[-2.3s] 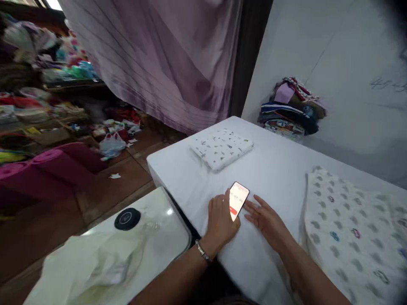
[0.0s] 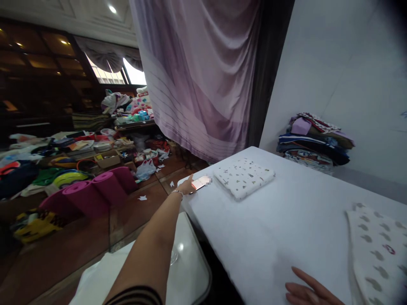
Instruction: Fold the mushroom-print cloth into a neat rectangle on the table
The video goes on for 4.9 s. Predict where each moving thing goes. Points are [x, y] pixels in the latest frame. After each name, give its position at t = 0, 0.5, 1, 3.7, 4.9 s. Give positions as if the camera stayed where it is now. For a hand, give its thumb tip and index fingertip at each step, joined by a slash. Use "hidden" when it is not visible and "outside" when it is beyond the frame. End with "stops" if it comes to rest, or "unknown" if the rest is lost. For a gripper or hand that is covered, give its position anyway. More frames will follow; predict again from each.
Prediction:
mushroom-print cloth: [382, 252] [382, 252] outside hidden hidden
left hand: [194, 192]/[193, 174] [241, 218]/[244, 198] outside [291, 199]/[280, 184] outside

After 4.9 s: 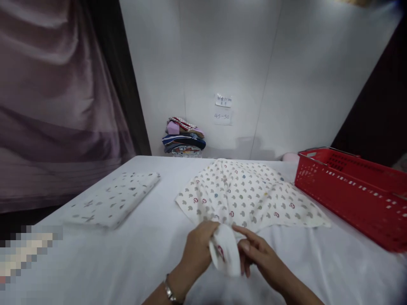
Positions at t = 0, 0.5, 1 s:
mushroom-print cloth: [245, 199] [235, 204] [225, 195]
right hand: [244, 240]/[234, 227] [278, 222]/[273, 220] [268, 151]/[265, 153]

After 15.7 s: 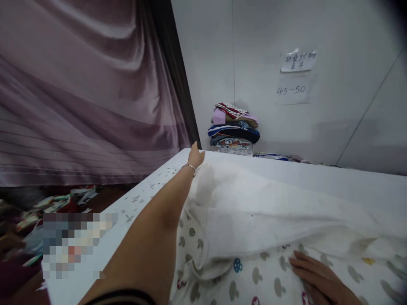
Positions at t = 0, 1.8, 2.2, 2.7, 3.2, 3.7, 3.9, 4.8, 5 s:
mushroom-print cloth: [273, 237] [304, 261] [311, 259] [313, 263] [257, 284] [260, 301] outside [260, 302] [258, 294]
left hand: [203, 153]/[201, 147] [306, 238]/[308, 227] [301, 216]/[298, 220] [313, 232]/[312, 228] outside outside unknown
right hand: [311, 287]/[293, 271] outside outside outside outside unknown

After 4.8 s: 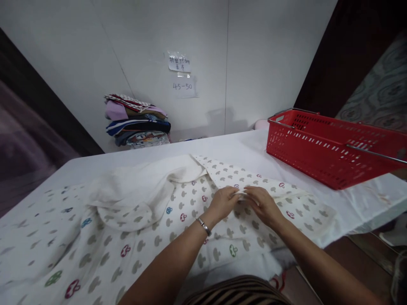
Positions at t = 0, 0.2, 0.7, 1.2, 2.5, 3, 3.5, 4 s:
left hand: [240, 195]/[243, 197] [237, 190]/[240, 192] [235, 191]/[239, 190] [236, 190]/[237, 193] [221, 183]/[221, 174] [219, 189]/[216, 179] [202, 176]/[203, 164] [203, 176]/[204, 179]
right hand: [249, 198]/[244, 194] [255, 195]/[252, 192] [263, 189]/[260, 188] [260, 190]/[254, 186] [269, 185]/[267, 182] [281, 173]/[280, 171] [288, 177]/[288, 172] [292, 163]/[292, 161]

